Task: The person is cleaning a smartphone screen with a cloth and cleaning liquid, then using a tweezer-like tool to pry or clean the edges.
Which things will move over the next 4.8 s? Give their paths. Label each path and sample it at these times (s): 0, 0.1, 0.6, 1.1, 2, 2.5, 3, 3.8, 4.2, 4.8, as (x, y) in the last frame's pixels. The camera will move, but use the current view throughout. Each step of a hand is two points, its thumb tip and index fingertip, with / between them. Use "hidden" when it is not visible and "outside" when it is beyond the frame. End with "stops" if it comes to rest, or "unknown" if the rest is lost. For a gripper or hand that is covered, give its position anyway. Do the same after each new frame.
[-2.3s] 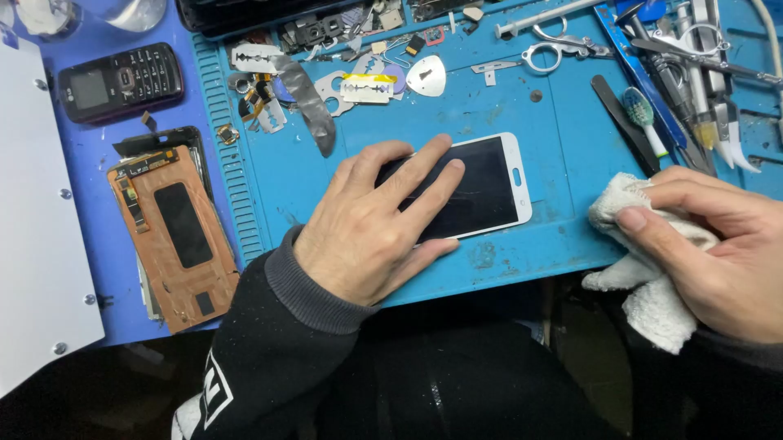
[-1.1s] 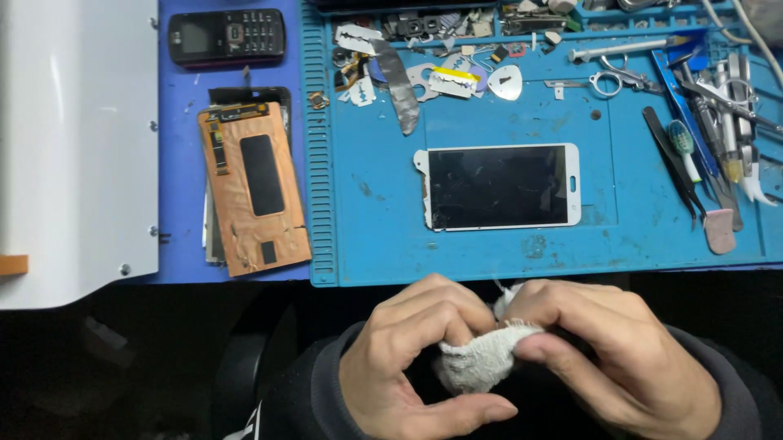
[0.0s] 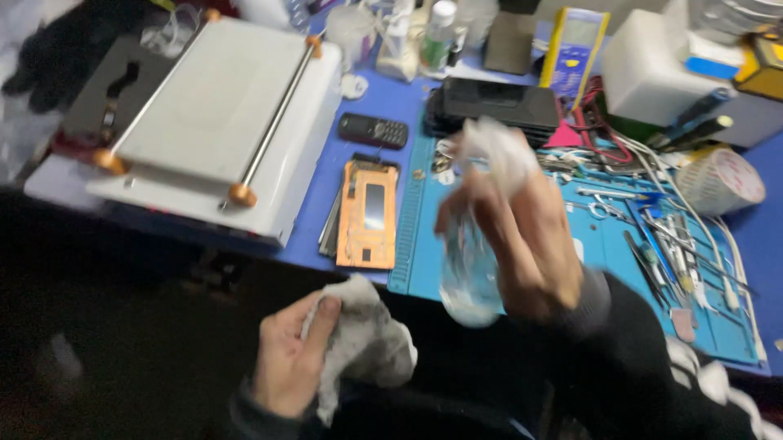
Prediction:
white-framed smartphone screen: (573, 264) (573, 264) (573, 264) (573, 264) (573, 264) (573, 264) (573, 264) (573, 264) (575, 281) (583, 309)
white cleaning cloth: (361, 340) (368, 303) (368, 335) (376, 344) (446, 323) (580, 348) (643, 327) (707, 357) (699, 353) (697, 352)
clear spray bottle: (477, 232) (487, 342) (444, 407) (486, 371) (458, 59) (458, 59) hidden hidden hidden hidden
left hand: (335, 307)/(353, 305) (344, 273)/(377, 276) (324, 333)/(351, 305) (346, 331)/(376, 354) (408, 295)/(432, 301) (601, 312)/(594, 319) (631, 278)/(623, 265) (589, 315)/(606, 255) (574, 315)/(573, 252) (565, 337)/(595, 281)
right hand: (477, 187)/(446, 148) (490, 342)/(450, 304) (423, 392)/(409, 399) (500, 352)/(450, 360) (459, 50)/outside (587, 356)/(589, 347) (697, 342)/(676, 344) (720, 323)/(711, 319) (702, 324)/(701, 322) (702, 320)/(700, 322)

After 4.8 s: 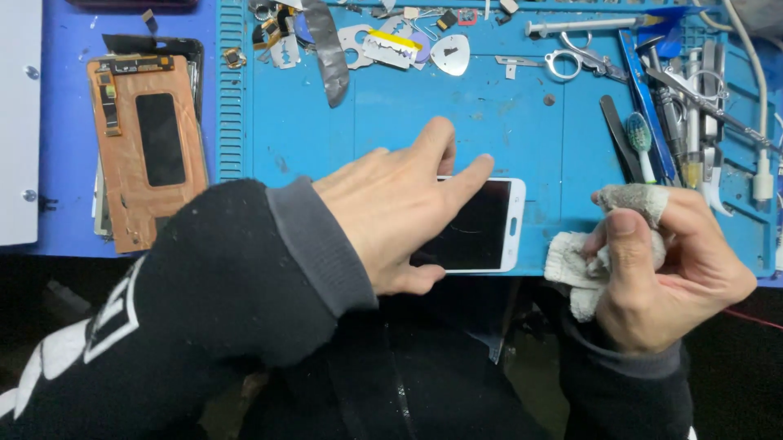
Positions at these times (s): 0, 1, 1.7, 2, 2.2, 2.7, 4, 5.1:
white-framed smartphone screen: (443, 224) (435, 213) (434, 219) (433, 213) (433, 211) (434, 215) (427, 217) (427, 220)
white cleaning cloth: (602, 251) (598, 244) (483, 234) (485, 232) (484, 231) (500, 231) stops
left hand: (425, 262)/(467, 168) (432, 247)/(459, 162) (439, 256)/(399, 139) (376, 213)/(343, 155) (386, 218)/(350, 162) (383, 236)/(357, 164) (381, 153)/(382, 148) (369, 161)/(376, 171)
right hand: (617, 204)/(619, 200) (611, 196)/(612, 195) (478, 254)/(471, 231) (478, 252)/(473, 230) (478, 256)/(474, 231) (472, 255)/(492, 224) (466, 246)/(488, 217) (473, 248)/(496, 214)

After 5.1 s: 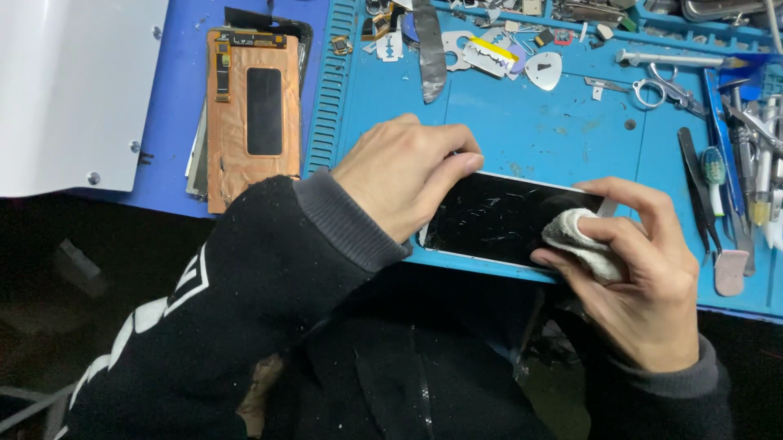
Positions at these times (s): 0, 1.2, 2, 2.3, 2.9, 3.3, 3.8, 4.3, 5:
white-framed smartphone screen: (511, 222) (514, 224) (514, 221) (511, 218) (512, 219) (510, 219) (508, 220) (520, 218) (528, 210)
white cleaning cloth: (580, 240) (576, 238) (577, 234) (579, 235) (579, 236) (578, 237) (579, 237) (590, 242) (685, 274)
left hand: (468, 156)/(466, 167) (461, 167)/(465, 175) (467, 173)/(497, 150) (412, 181)/(430, 142) (422, 261)/(385, 161) (438, 227)/(385, 204) (416, 207)/(379, 177) (561, 278)/(588, 175) (562, 269)/(588, 158)
right hand: (543, 257)/(577, 228) (538, 264)/(567, 225) (539, 260)/(570, 221) (544, 262)/(573, 222) (542, 260)/(573, 224) (540, 260)/(570, 222) (541, 261)/(568, 221) (547, 264)/(580, 225) (647, 283)/(665, 271)

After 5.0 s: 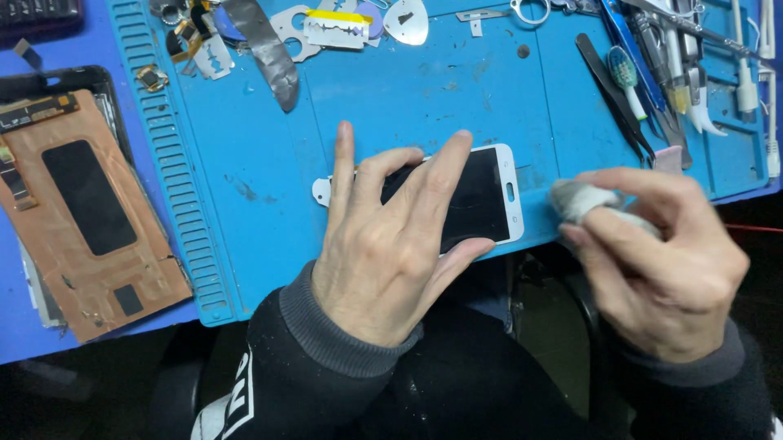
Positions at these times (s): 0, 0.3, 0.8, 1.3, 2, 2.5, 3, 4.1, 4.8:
white cleaning cloth: (597, 205) (564, 201) (545, 171) (544, 162) (539, 180) (535, 176) (531, 197) (545, 180) (532, 172)
left hand: (483, 245)/(458, 133) (481, 243)/(466, 167) stops
right hand: (567, 224)/(579, 210) (566, 227)/(536, 193) (560, 201)/(523, 160) (553, 184)/(522, 146) (553, 205)/(517, 169) (553, 197)/(517, 163) (547, 216)/(514, 185) (560, 199)/(532, 168) (554, 188)/(521, 158)

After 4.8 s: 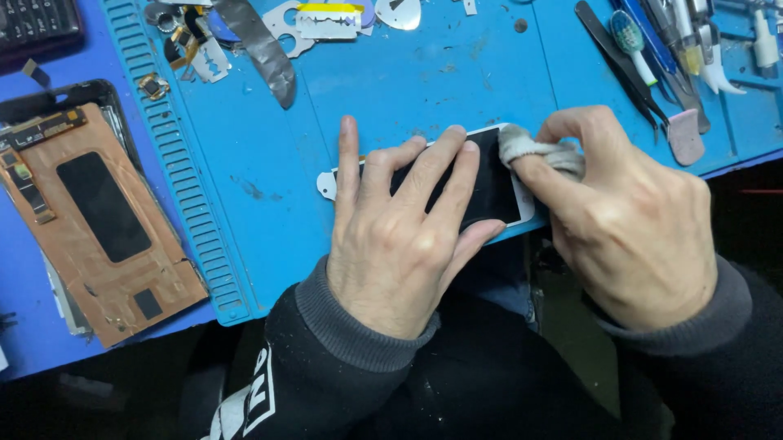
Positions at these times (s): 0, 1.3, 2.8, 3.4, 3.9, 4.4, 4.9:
white-framed smartphone screen: (431, 186) (434, 189) (440, 183) (449, 220) (447, 239) (438, 241) (440, 243)
white cleaning cloth: (540, 152) (574, 230) (625, 228) (608, 229) (467, 278) (472, 269) (464, 253)
left hand: (494, 225)/(474, 150) (497, 225)/(476, 152) (480, 212)/(481, 148) (424, 293)/(411, 232) (371, 261)/(390, 217) (360, 266)/(379, 216) (373, 275)/(384, 227)
right hand: (564, 165)/(527, 138) (613, 246)/(558, 220) (651, 258)/(596, 224) (603, 250)/(591, 225) (498, 298)/(464, 286) (509, 283)/(462, 279) (501, 275)/(446, 264)

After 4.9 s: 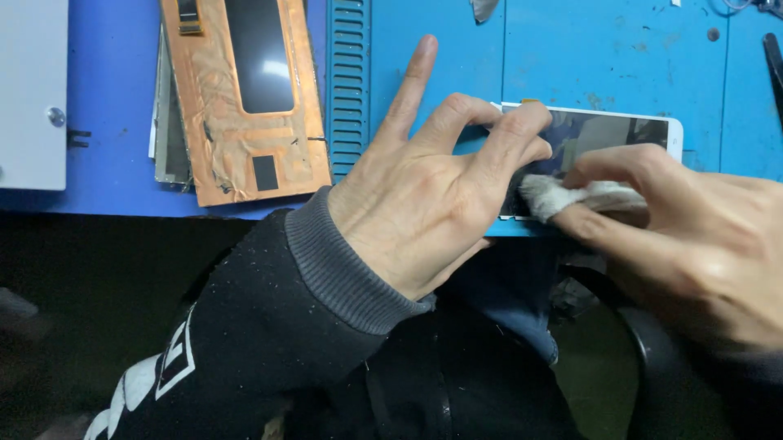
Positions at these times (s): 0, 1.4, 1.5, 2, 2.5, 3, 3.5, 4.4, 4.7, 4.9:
white-framed smartphone screen: (587, 165) (602, 165) (603, 168) (607, 172) (610, 172) (613, 173) (609, 175) (607, 180) (597, 183) (594, 185)
white cleaning cloth: (575, 198) (562, 178) (573, 141) (567, 148) (569, 130) (585, 123) (602, 131) (660, 143) (738, 168) (674, 151)
left hand: (481, 188)/(523, 135) (578, 276)/(619, 239) (580, 278)/(622, 237) (580, 274)/(617, 237) (578, 287)/(623, 248) (579, 288)/(625, 248) (574, 276)/(624, 238) (594, 262)/(647, 222) (579, 258)/(642, 227) (585, 259)/(641, 227)
right hand: (606, 232)/(555, 203) (606, 219)/(550, 188) (608, 181)/(557, 143) (602, 189)/(552, 152) (607, 165)/(557, 133) (600, 144)/(565, 125) (641, 167)/(574, 133) (690, 184)/(632, 154) (699, 174)/(702, 195) (718, 189)/(658, 153)

